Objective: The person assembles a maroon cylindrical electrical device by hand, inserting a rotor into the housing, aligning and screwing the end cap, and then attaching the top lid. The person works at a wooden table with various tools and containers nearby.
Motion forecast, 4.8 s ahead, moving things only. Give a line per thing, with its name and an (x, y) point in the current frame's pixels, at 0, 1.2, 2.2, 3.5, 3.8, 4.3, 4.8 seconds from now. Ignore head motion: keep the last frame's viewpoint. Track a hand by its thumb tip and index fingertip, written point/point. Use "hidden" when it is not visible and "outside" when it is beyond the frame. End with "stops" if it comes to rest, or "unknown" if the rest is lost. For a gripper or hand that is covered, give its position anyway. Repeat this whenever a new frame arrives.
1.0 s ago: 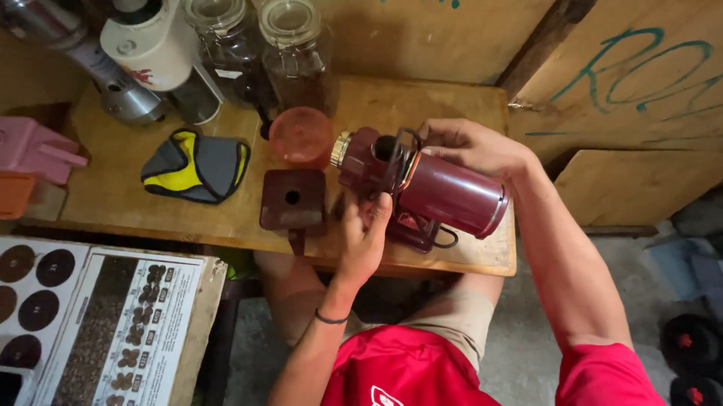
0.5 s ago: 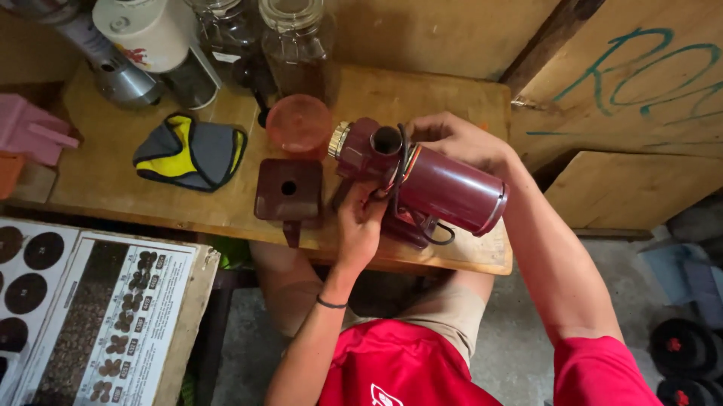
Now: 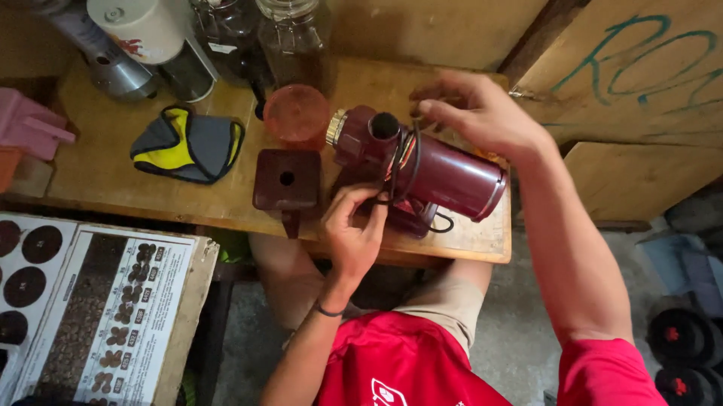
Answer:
black power cord with plug: (409, 169) (396, 193) (388, 193) (360, 49) (383, 32) (378, 92) (400, 262)
square maroon grinder hopper: (286, 182) (286, 182) (268, 191) (262, 204) stops
left hand: (381, 195)/(383, 194) (357, 188)/(317, 159) (352, 190)/(346, 187) (319, 128)/(316, 125) (325, 110)/(324, 99) (253, 183)/(262, 169) (244, 318)/(269, 311)
right hand: (422, 106)/(412, 100) (405, 225)/(408, 170) (408, 211)/(389, 105) (378, 48)/(392, 72) (407, 42)/(406, 54) (388, 98)/(373, 86) (459, 179)/(449, 153)

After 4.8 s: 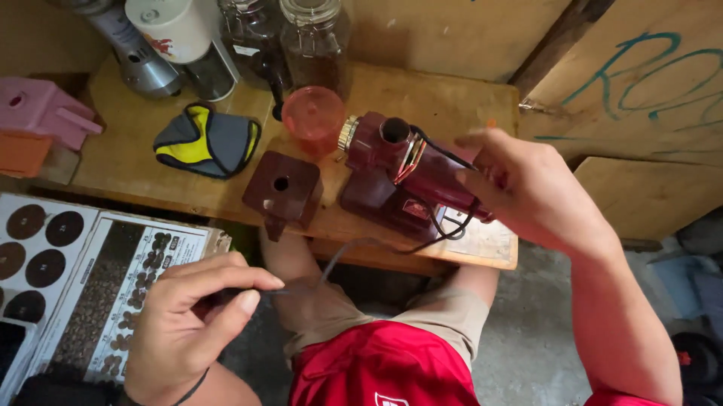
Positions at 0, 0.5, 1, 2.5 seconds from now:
black power cord with plug: (407, 249) (442, 151) (299, 142) (554, 315)
left hand: (257, 291)/(280, 287) (200, 131)/(212, 103) (260, 282)/(280, 267) (357, 205)/(362, 192)
right hand: (466, 175)/(457, 150) (435, 41)/(413, 33) (307, 144)/(300, 152) (642, 338)/(635, 325)

